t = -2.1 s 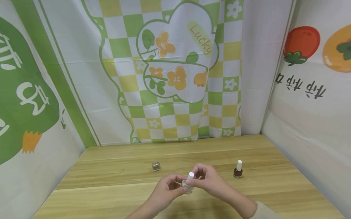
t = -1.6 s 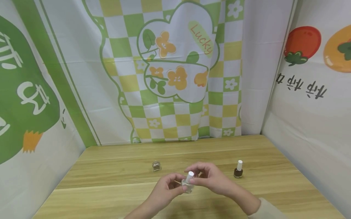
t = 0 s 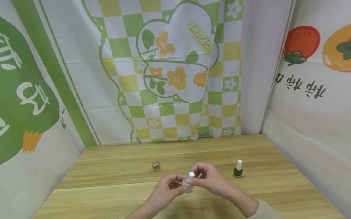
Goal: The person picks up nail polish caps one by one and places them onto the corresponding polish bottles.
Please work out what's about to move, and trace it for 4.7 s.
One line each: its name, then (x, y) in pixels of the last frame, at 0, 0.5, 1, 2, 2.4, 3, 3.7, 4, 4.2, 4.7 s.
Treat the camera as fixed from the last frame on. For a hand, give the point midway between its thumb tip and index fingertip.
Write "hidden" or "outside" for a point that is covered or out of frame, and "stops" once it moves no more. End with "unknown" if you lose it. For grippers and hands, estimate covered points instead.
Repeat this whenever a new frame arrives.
pale nail polish bottle with white cap: (189, 182) (189, 182) (189, 182) (189, 181) (189, 179) (190, 173) (191, 165) (192, 161) (192, 158) (193, 155)
left hand: (184, 182) (184, 181) (184, 181) (184, 180) (184, 179) (185, 173) (186, 165) (186, 161) (186, 159) (187, 156)
right hand: (184, 177) (182, 175) (183, 177) (184, 176) (184, 173) (184, 168) (185, 159) (185, 155) (185, 153) (186, 150)

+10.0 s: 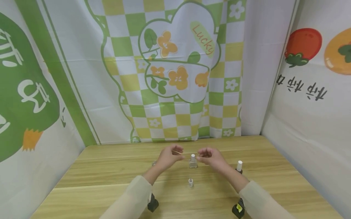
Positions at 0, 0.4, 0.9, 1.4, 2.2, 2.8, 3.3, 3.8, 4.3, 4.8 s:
white nail polish cap with brush: (191, 182) (191, 182) (191, 182) (191, 182) (191, 182) (191, 182) (190, 182) (191, 180) (193, 175) (195, 170)
left hand: (179, 152) (169, 148) (155, 149) (149, 155) (151, 164) (152, 165) (152, 165) (152, 165) (151, 163) (153, 161)
right hand: (192, 154) (192, 160) (193, 167) (190, 175) (186, 181) (185, 182) (185, 182) (186, 180) (187, 175) (188, 170)

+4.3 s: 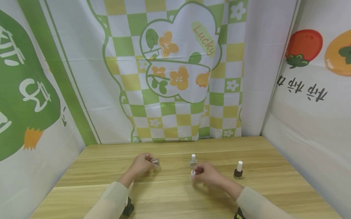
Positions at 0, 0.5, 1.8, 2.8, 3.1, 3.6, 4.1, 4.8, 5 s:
glittery nail polish bottle: (156, 162) (157, 161) (174, 172) (181, 179) (182, 180) (184, 182) (184, 182) (185, 184) (186, 185)
white nail polish cap with brush: (193, 175) (195, 170) (198, 168) (200, 173) (200, 175) (200, 176) (199, 176) (197, 177) (195, 177)
left hand: (152, 162) (153, 161) (170, 171) (178, 179) (179, 181) (180, 182) (180, 182) (182, 184) (182, 185)
right hand: (188, 175) (189, 170) (192, 168) (193, 174) (192, 176) (191, 176) (191, 177) (188, 178) (187, 179)

